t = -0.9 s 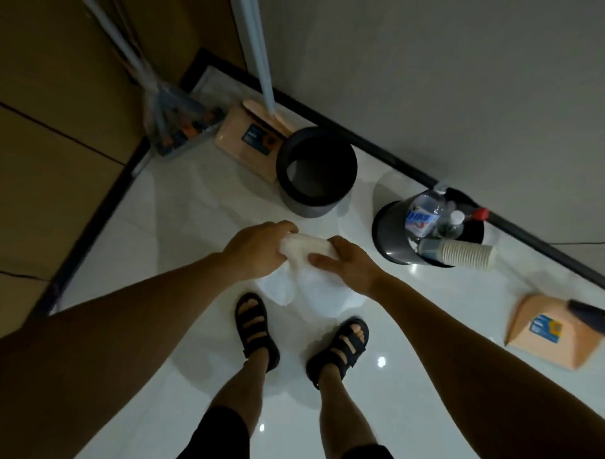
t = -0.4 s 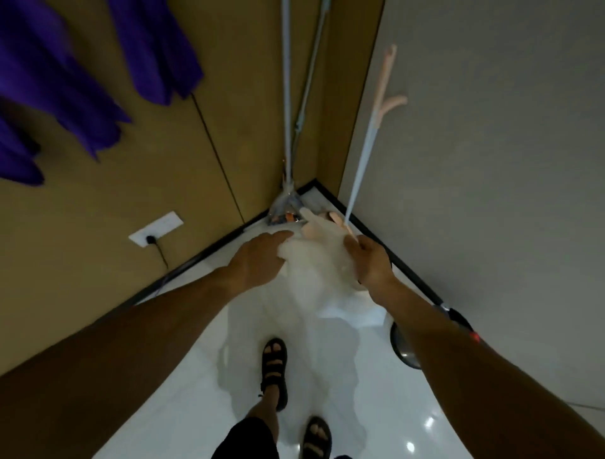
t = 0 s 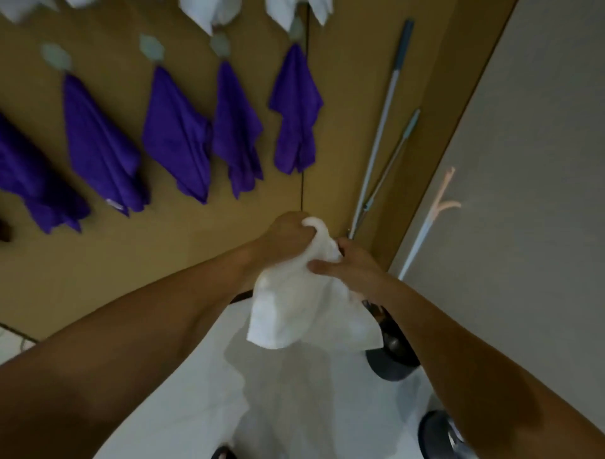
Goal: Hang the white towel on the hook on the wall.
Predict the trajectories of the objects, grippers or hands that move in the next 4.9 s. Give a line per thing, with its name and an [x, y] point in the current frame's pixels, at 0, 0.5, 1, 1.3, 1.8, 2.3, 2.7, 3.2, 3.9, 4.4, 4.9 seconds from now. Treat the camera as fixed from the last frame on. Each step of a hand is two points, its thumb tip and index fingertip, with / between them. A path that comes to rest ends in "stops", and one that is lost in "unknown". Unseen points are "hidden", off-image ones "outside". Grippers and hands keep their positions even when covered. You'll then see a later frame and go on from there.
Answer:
white towel: [304, 298] [169, 361] outside outside [9, 288] outside outside outside outside outside outside
left hand: [308, 228]/[315, 230] [159, 256]/[171, 233] outside/[7, 251] outside/[3, 220] outside outside outside outside outside outside outside
right hand: [307, 260]/[315, 251] [123, 249]/[131, 240] [65, 126]/[85, 136] outside [13, 229]/[40, 253] [18, 137]/[20, 149] [15, 161]/[15, 146] [51, 153]/[73, 169] [65, 152]/[77, 159] [18, 164]/[29, 163] outside

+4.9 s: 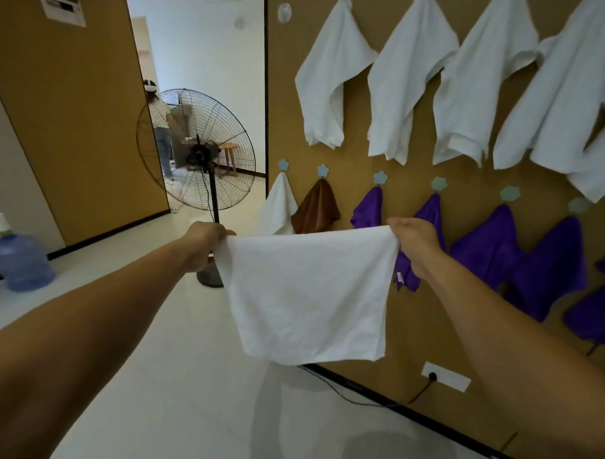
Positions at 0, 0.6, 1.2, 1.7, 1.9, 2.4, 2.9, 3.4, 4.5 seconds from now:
white towel: [309, 293] [239, 262] [251, 211] [240, 194] [241, 183] [258, 153] [273, 103] [287, 84] [279, 90]
left hand: [222, 235]/[234, 236] [176, 210]/[173, 202] [196, 163]/[196, 159] [233, 144]/[238, 148] [237, 136]/[231, 140] [254, 88]/[254, 90] [266, 30]/[267, 36] outside/[274, 8] [278, 34]/[276, 33]
right hand: [391, 220]/[388, 220] [304, 222]/[316, 214] [309, 164]/[312, 160] [261, 154]/[277, 155] [268, 136]/[278, 142] [263, 91]/[275, 97] [280, 38]/[290, 39] outside/[298, 2] [278, 34]/[282, 39]

